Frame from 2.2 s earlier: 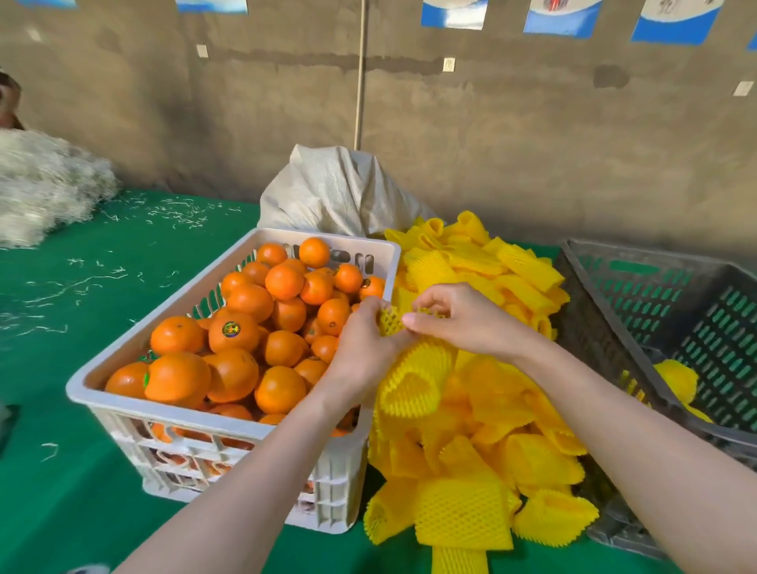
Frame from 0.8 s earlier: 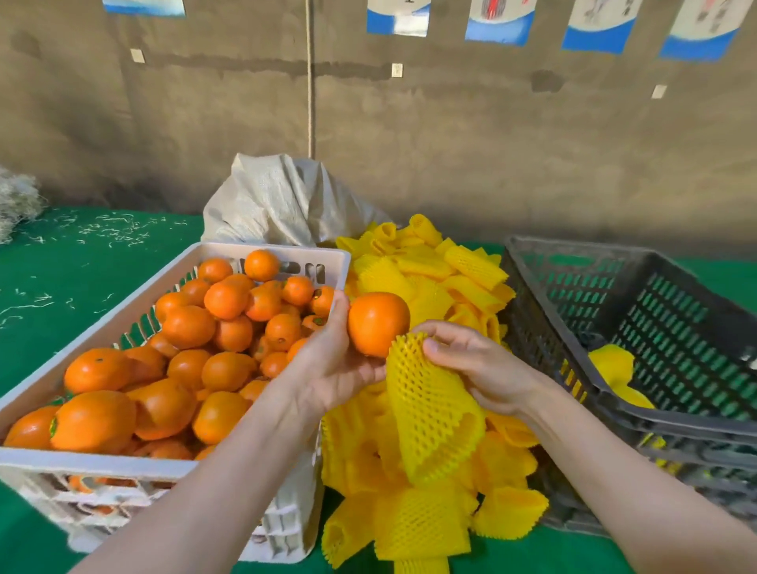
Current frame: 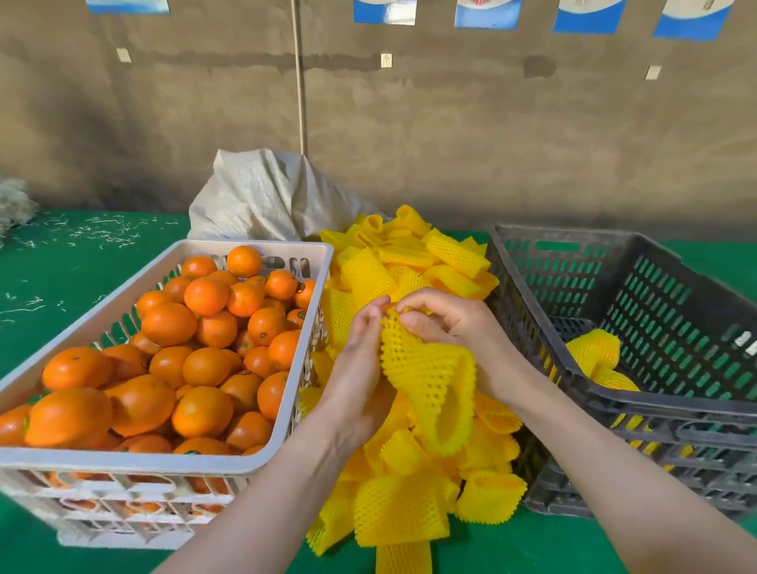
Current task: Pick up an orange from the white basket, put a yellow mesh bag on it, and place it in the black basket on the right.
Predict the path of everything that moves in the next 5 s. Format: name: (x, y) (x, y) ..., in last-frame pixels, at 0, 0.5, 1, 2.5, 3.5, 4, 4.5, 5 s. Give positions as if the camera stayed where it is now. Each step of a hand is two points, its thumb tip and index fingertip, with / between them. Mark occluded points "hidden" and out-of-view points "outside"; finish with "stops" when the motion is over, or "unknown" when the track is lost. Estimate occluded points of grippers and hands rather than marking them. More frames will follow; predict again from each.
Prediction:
yellow mesh sleeve: (428, 379) (431, 375) (420, 350) (430, 351) (419, 329) (568, 259) (581, 356) (583, 362)
orange: (377, 327) (385, 334) (420, 359) (434, 356) (418, 338) (566, 261) hidden hidden
left hand: (382, 304)/(401, 297) (395, 321)/(404, 303) (372, 308)/(416, 319) (387, 302)/(413, 333) (427, 310)/(401, 288) (430, 347)/(435, 350) (433, 359)/(443, 360) (395, 353)/(407, 352)
right hand: (398, 315)/(390, 318) (413, 320)/(413, 326) (451, 294)/(437, 315) (444, 308)/(414, 317) (439, 315)/(429, 296) (541, 260)/(581, 230) (579, 410)/(569, 381) (554, 313)/(561, 292)

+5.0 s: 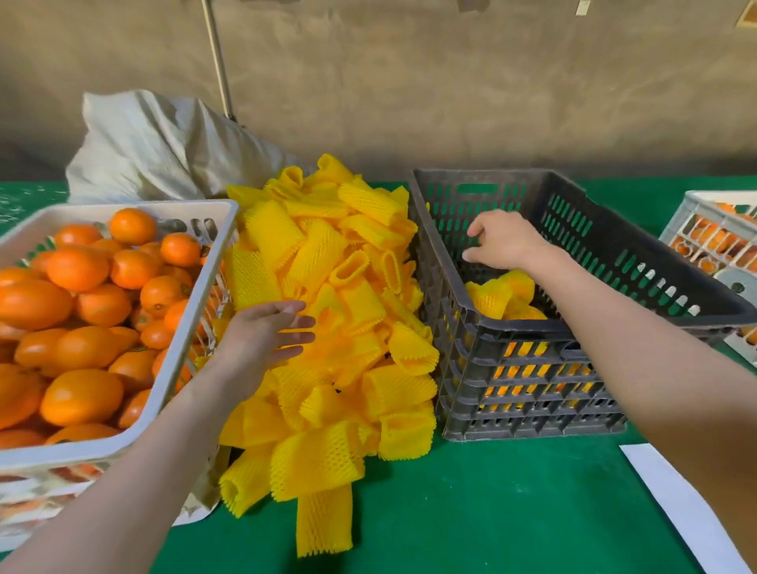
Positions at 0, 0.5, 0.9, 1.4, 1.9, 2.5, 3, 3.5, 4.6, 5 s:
yellow mesh sleeve: hidden (326, 312) (274, 316) (216, 323) (189, 340) (271, 323) (285, 302) (298, 298) (290, 286) (290, 289)
orange: (80, 396) (80, 396) (80, 396) (80, 396) (100, 411) (193, 261) (234, 249) (232, 259) (286, 283) (286, 286)
left hand: (292, 309)/(306, 307) (239, 316)/(255, 311) (245, 300)/(238, 288) (135, 294)/(139, 283) (90, 403)/(101, 381) (191, 281)/(192, 216) (203, 234)/(241, 217) (268, 274)/(227, 219) (197, 254)/(265, 255) (204, 235)/(261, 243)
right hand: (460, 253)/(468, 231) (333, 322)/(324, 287) (318, 312)/(271, 288) (203, 280)/(192, 270) (173, 318)/(160, 285) (243, 293)/(227, 280) (263, 263)/(256, 255) (278, 290)/(253, 262) (305, 240)/(295, 251) (288, 241)/(261, 266)

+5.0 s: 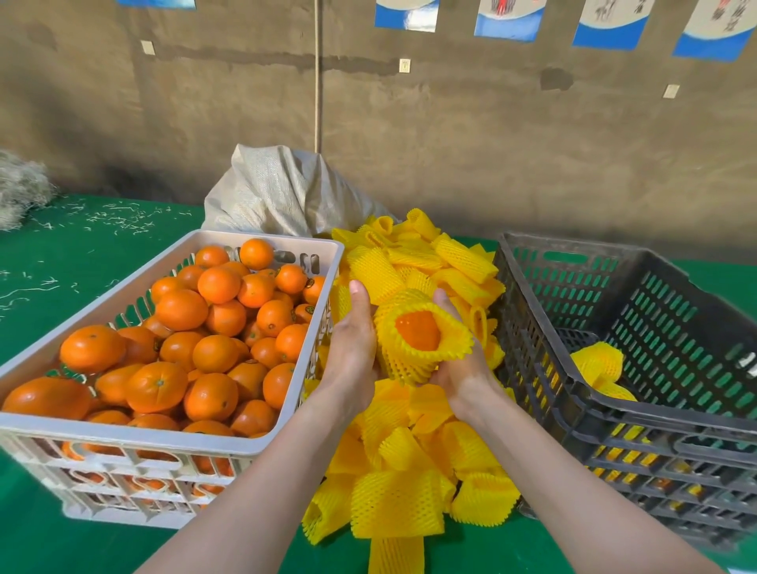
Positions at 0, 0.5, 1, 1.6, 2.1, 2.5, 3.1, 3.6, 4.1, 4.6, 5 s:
yellow mesh sleeve: (419, 335) (399, 341) (427, 343) (419, 335) (412, 338) (429, 342) (531, 310) (634, 387) (623, 389) hidden hidden
orange: (415, 331) (399, 347) (421, 344) (414, 337) (404, 338) (428, 337) (535, 314) hidden hidden hidden hidden
yellow mesh sleeve: hidden hidden hidden hidden hidden hidden hidden hidden hidden (441, 349) (388, 349)
left hand: (358, 278)/(390, 289) (353, 289)/(361, 337) (377, 290)/(397, 328) (416, 296)/(421, 302) (401, 287)/(429, 317) (400, 288)/(439, 317) (434, 334)/(444, 347) (459, 340)/(463, 348) (445, 347)/(452, 352) (376, 345)/(389, 345) (377, 324)/(383, 343)
right hand: (433, 295)/(400, 311) (428, 306)/(408, 313) (433, 311)/(402, 315) (442, 280)/(422, 306) (441, 285)/(433, 282) (399, 360)/(424, 293) (497, 293)/(509, 262) (605, 401)/(587, 361) (563, 305)/(570, 303) (453, 373)/(439, 361) (411, 359)/(405, 352)

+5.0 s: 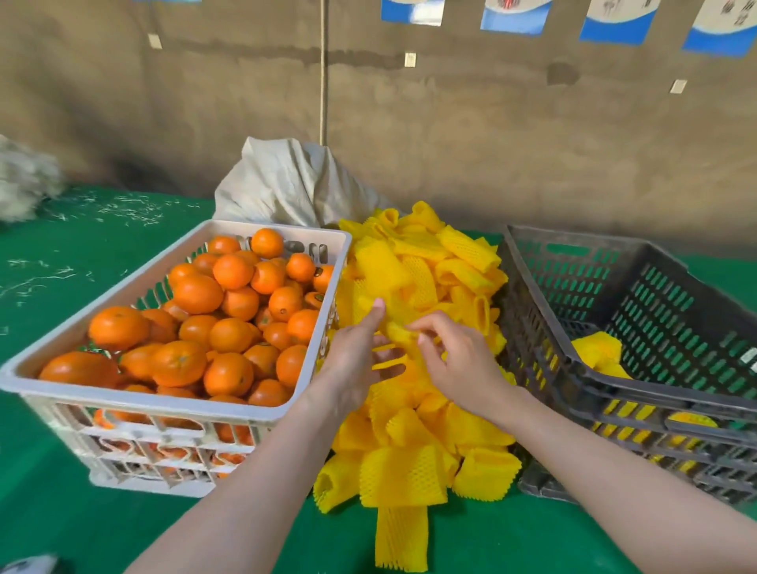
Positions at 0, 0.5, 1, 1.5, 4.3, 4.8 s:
yellow mesh sleeve: (396, 329) (361, 337) (318, 330) (364, 340) (458, 298) (427, 319)
orange: (228, 374) (228, 374) (252, 342) (282, 303) (409, 293) (427, 315)
left hand: (385, 305)/(391, 324) (358, 313)/(357, 309) (249, 385)/(247, 351) (296, 320)/(287, 272) (415, 282)/(411, 269) (401, 279)/(434, 292)
right hand: (418, 337)/(412, 331) (357, 297)/(355, 284) (311, 291)/(307, 282) (344, 304)/(345, 295) (466, 293)/(470, 286) (468, 268)/(460, 277)

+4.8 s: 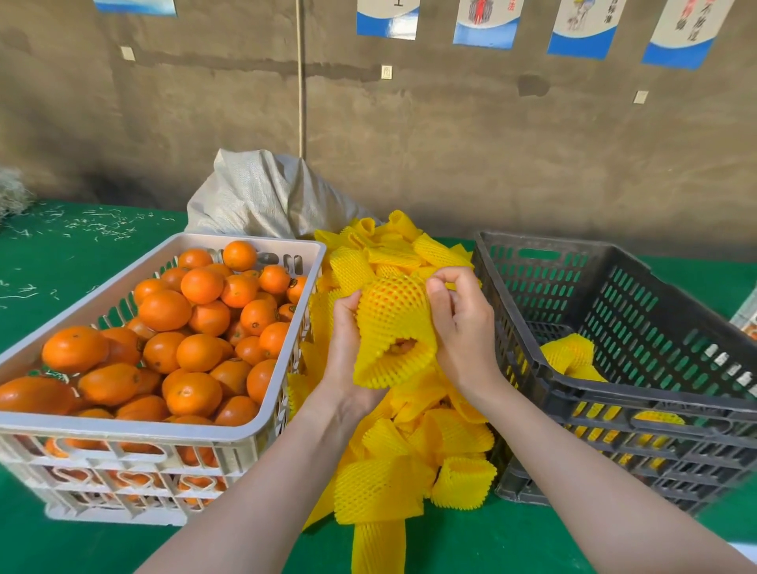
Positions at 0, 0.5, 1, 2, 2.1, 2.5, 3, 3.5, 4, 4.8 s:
yellow mesh sleeve: (394, 330) (392, 331) (395, 333) (404, 345) (404, 343) (401, 339) (413, 345) (540, 258) (549, 369) hidden
orange: (395, 325) (395, 331) (394, 340) (408, 332) (408, 332) (411, 342) (413, 353) (540, 254) hidden hidden
left hand: (368, 290)/(399, 303) (370, 291)/(413, 309) (369, 295)/(385, 305) (388, 322)/(410, 330) (380, 318)/(397, 325) (375, 296)/(409, 317) (403, 295)/(432, 321) (420, 315)/(441, 332) (406, 324)/(418, 333) (350, 333)/(360, 335)
right hand: (432, 277)/(425, 287) (418, 281)/(404, 295) (437, 296)/(413, 303) (438, 309)/(421, 315) (448, 294)/(423, 285) (378, 345)/(397, 307) (400, 381)/(412, 279) (514, 278)/(542, 235) (523, 371)/(514, 347) (409, 341)/(405, 322)

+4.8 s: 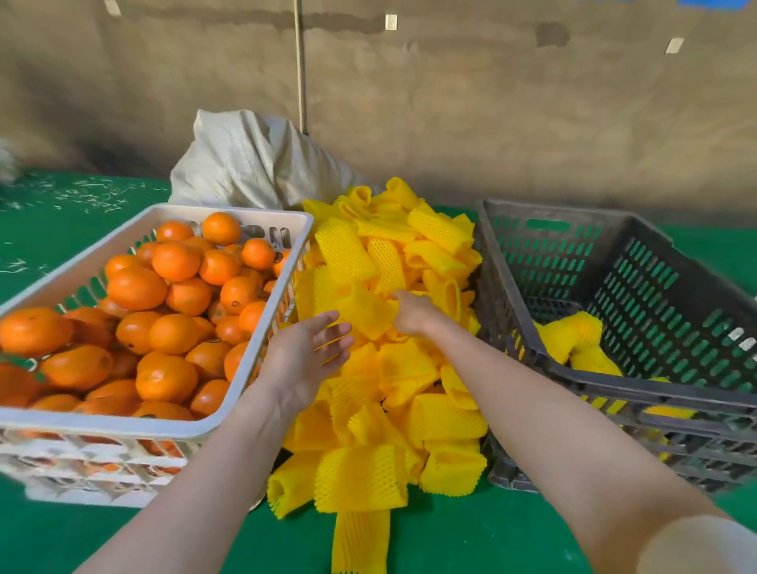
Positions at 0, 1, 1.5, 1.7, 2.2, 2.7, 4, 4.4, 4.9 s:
yellow mesh sleeve: (369, 310) (330, 335) (234, 322) (200, 329) (251, 334) (325, 345) (357, 294) (349, 296) (365, 306)
orange: (167, 379) (167, 379) (167, 379) (166, 384) (194, 295) (298, 263) (349, 296) (345, 304) (356, 304)
left hand: (329, 315)/(340, 317) (328, 323)/(332, 319) (181, 289)/(195, 304) (191, 386)/(173, 360) (197, 293)/(208, 272) (304, 271)/(291, 232) (296, 260)/(344, 259) (312, 264)/(348, 262) (309, 262)/(325, 299)
right hand: (400, 321)/(397, 301) (334, 326)/(331, 303) (225, 289)/(208, 264) (191, 296)/(182, 280) (238, 288)/(231, 285) (312, 291)/(299, 291) (376, 251)/(373, 261) (381, 238)/(376, 249) (388, 267)/(344, 280)

